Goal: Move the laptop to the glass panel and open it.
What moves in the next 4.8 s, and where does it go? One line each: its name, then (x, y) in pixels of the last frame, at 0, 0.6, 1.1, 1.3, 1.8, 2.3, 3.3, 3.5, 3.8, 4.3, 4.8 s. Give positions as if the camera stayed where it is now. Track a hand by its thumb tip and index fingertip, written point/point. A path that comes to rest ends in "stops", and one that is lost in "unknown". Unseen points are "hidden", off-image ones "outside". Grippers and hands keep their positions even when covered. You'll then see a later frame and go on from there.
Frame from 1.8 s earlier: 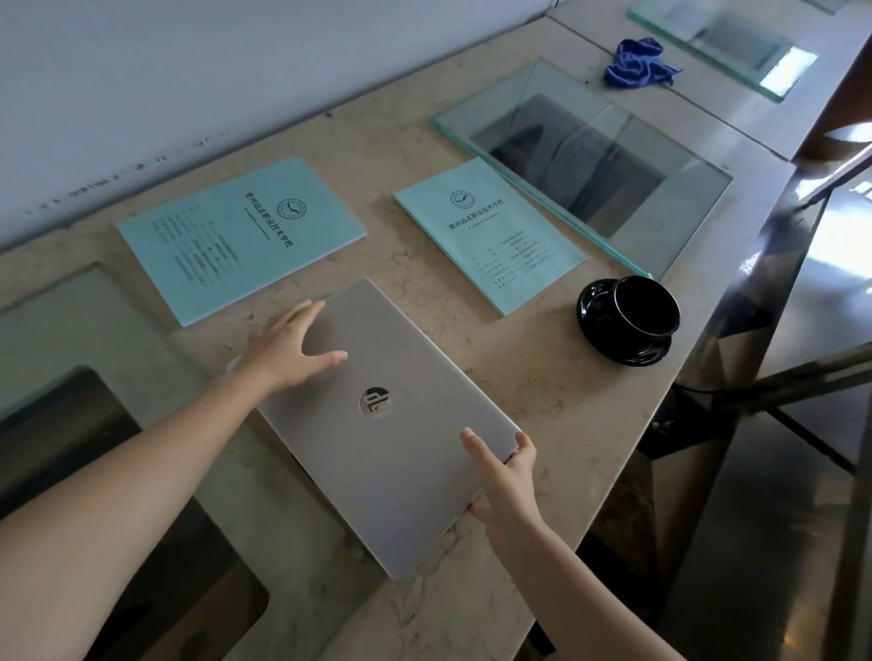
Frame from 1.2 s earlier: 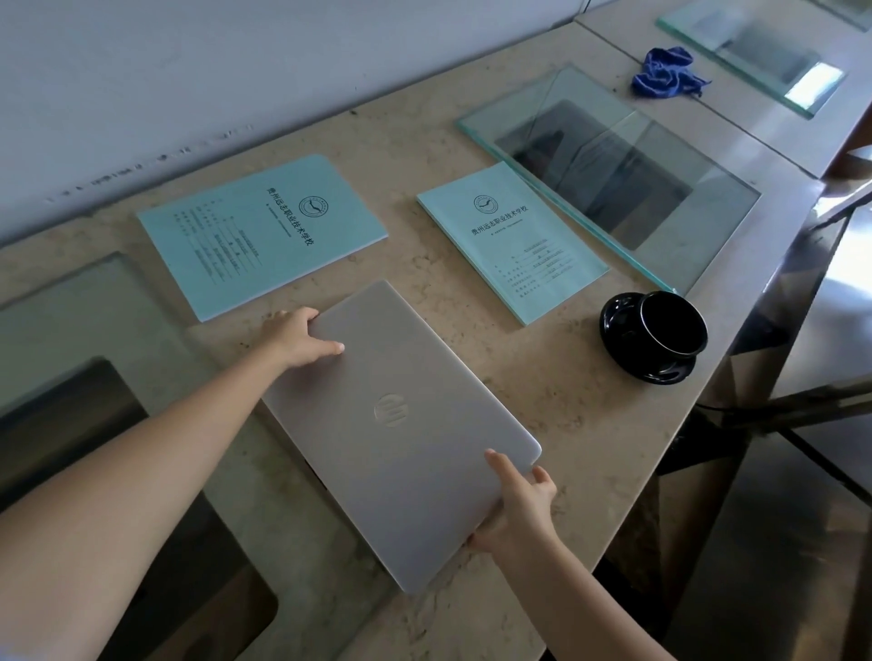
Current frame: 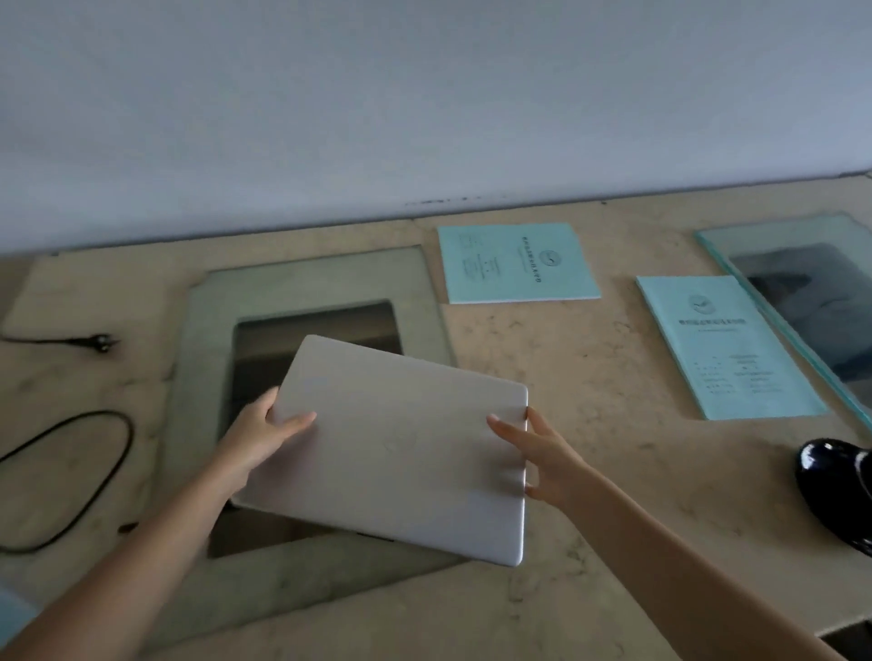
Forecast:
silver HP laptop: (395, 447) (306, 501) (304, 501) (306, 506) (303, 501) (296, 503) (281, 502) (277, 481) (277, 455) (284, 439) (285, 435)
left hand: (318, 413)/(290, 391) (204, 528)/(186, 498) (192, 526)/(184, 512) (196, 538)/(178, 512) (200, 635)/(133, 523) (187, 641)/(119, 527) (188, 621)/(126, 515) (188, 622)/(127, 518) (189, 620)/(118, 522) (189, 626)/(122, 528) (186, 623)/(127, 532)
right hand: (487, 417)/(498, 410) (388, 447)/(399, 425) (375, 448)/(403, 425) (355, 475)/(397, 422) (361, 590)/(317, 509) (356, 594)/(317, 522) (317, 435)/(303, 425) (305, 383)/(300, 369) (295, 321)/(291, 313) (298, 294)/(295, 282) (288, 301)/(285, 282)

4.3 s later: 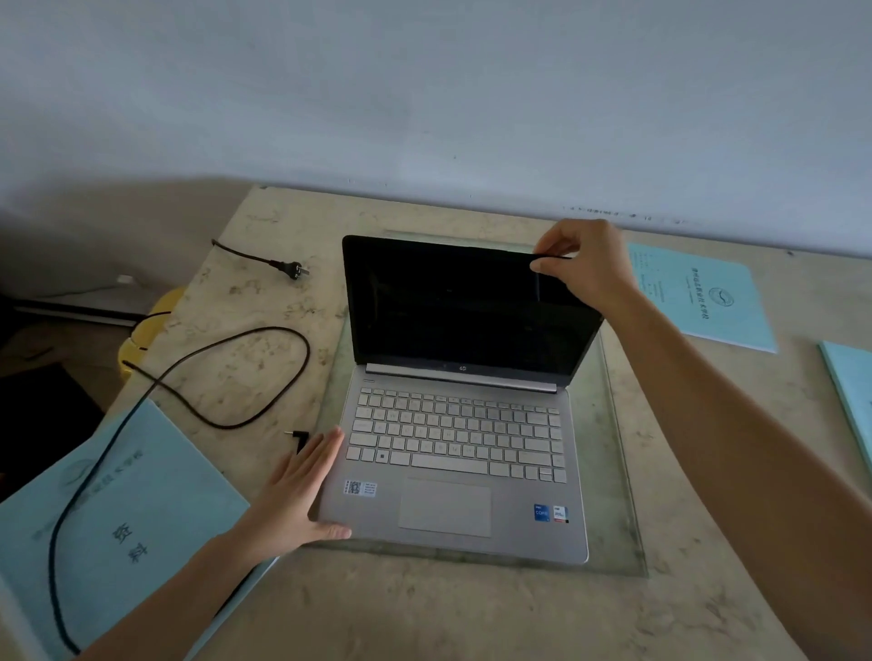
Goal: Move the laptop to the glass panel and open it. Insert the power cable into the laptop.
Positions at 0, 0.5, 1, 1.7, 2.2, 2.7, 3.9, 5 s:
black power cable, connector end: (300, 438) (300, 438) (300, 438) (270, 442) (535, 479) (606, 414) (579, 405) (576, 409)
left hand: (357, 527)/(317, 425) (354, 524)/(321, 430) (295, 510)/(268, 449) (257, 513)/(240, 466) (489, 439)/(463, 378) (563, 492)/(550, 390) (565, 493)/(549, 387) (563, 492)/(547, 396)
right hand: (532, 267)/(537, 255) (526, 271)/(526, 253) (304, 426)/(306, 410) (269, 461)/(269, 433) (550, 495)/(525, 476) (608, 418)/(596, 410) (580, 407)/(578, 401) (570, 414)/(577, 401)

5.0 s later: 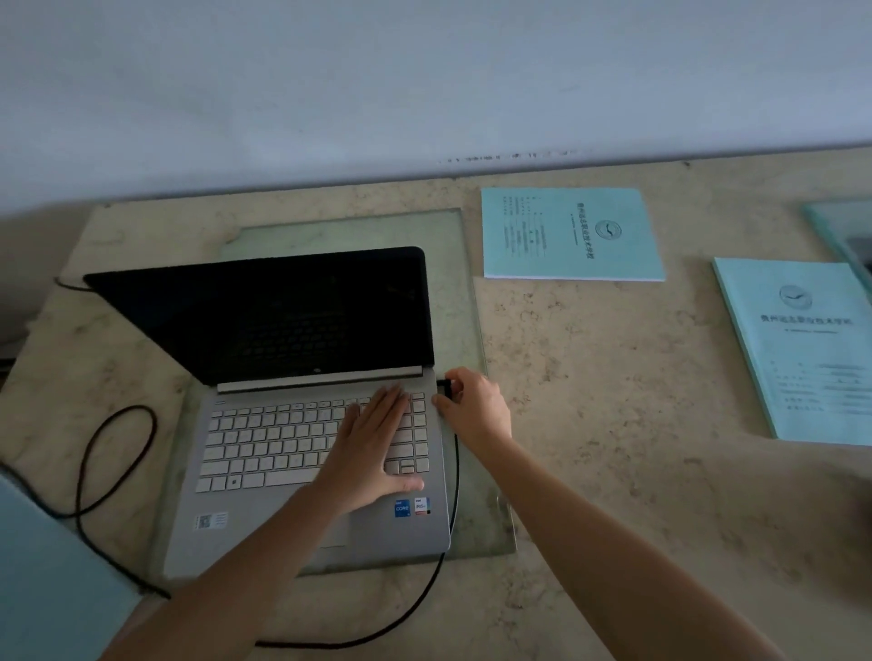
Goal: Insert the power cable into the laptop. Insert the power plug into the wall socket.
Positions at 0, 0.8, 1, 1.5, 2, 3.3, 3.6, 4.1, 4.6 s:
black power plug with cord: (132, 295) (132, 295) (132, 295) (132, 295) (132, 295) (95, 290) outside outside outside
left hand: (425, 481)/(398, 384) outside outside outside outside (91, 279)/(111, 268) outside outside outside
right hand: (434, 395)/(446, 377) (97, 591)/(78, 500) outside outside outside (48, 314)/(105, 300) (0, 274)/(49, 258) outside outside

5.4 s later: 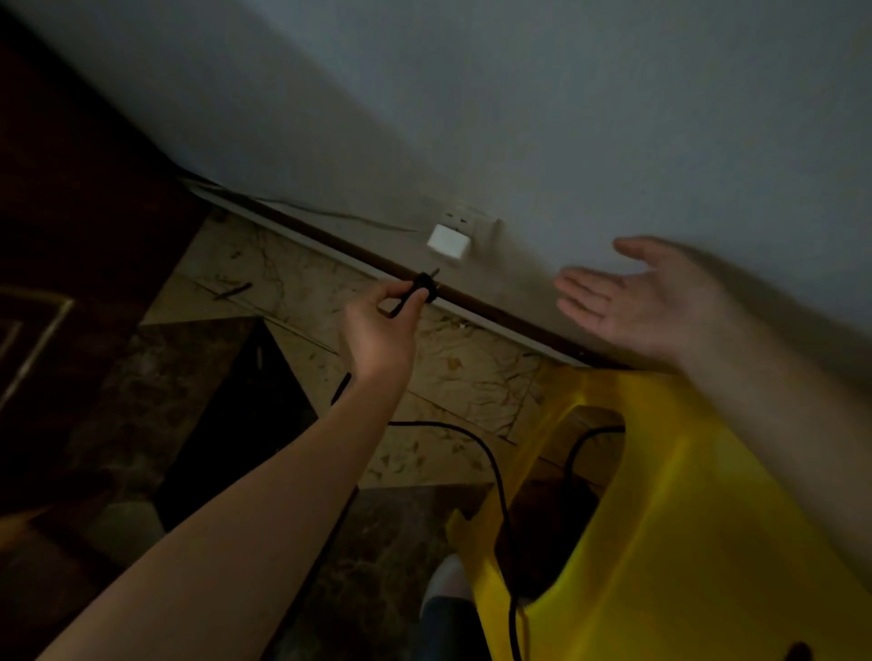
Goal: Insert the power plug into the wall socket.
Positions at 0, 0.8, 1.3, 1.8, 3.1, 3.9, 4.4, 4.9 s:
black power plug with cord: (422, 288) (442, 289) (444, 286) (433, 277) (432, 269) (440, 263) stops
left hand: (421, 286)/(415, 282) (441, 287)/(435, 285) (441, 286)/(432, 277) (429, 282)/(421, 276) (433, 271)/(426, 270) stops
right hand: (604, 246)/(573, 267) (638, 291)/(557, 260) (618, 264)/(607, 244) (546, 34)/(505, 18) (650, 291)/(560, 238) (644, 286)/(556, 231) (637, 284)/(548, 232) (620, 278)/(542, 227)

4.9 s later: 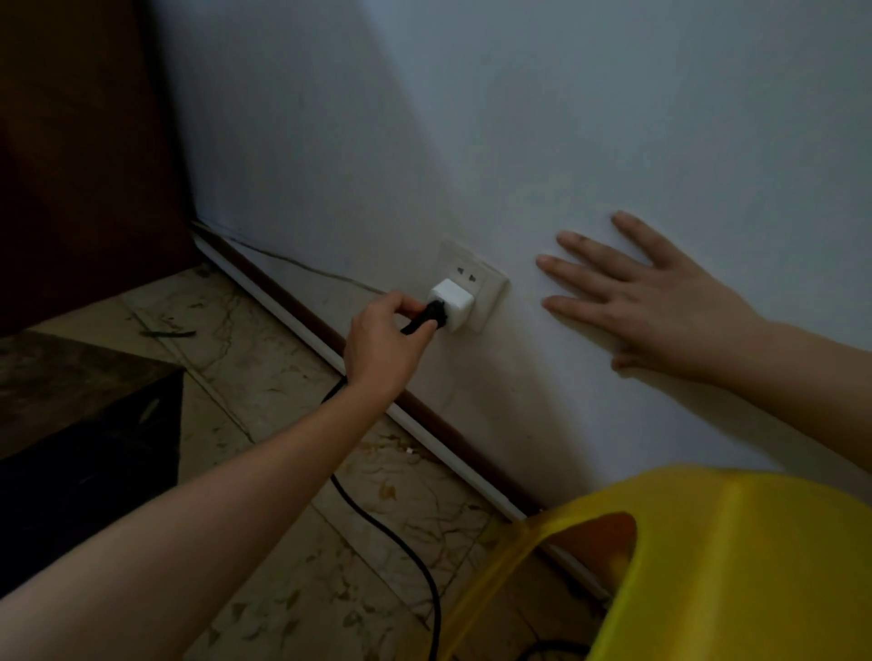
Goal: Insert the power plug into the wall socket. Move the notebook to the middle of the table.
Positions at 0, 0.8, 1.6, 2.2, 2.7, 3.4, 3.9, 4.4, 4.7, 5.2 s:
left hand: (432, 318)/(425, 310) (425, 320)/(416, 309) (430, 260)/(377, 170) unknown
right hand: (620, 362)/(553, 286) (631, 362)/(560, 286) (490, 299)/(513, 160) unknown

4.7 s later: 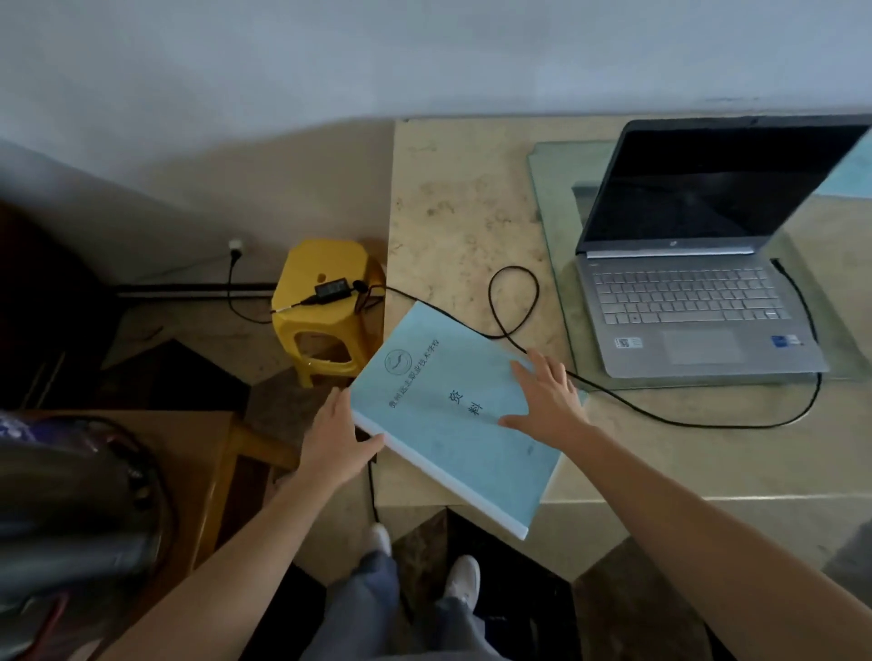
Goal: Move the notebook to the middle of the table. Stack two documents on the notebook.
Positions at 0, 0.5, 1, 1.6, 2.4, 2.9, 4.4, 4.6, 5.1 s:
blue notebook with white spine: (461, 412) (436, 433) (429, 416) (610, 450) outside outside (817, 404) stops
teal document booklet: (852, 170) (852, 170) (852, 170) (852, 170) (852, 170) (852, 170) (852, 170) (806, 166) (780, 193)
left hand: (385, 431)/(351, 387) (386, 402)/(389, 398) (411, 384)/(432, 359) (598, 404)/(598, 395) outside outside (843, 149)/(832, 155) (809, 132)/(796, 129) (795, 141)/(770, 147)
right hand: (496, 417)/(515, 359) (474, 452)/(514, 401) (494, 388)/(474, 406) (715, 451)/(696, 453) outside outside outside outside/(866, 208) (867, 207)/(848, 210)

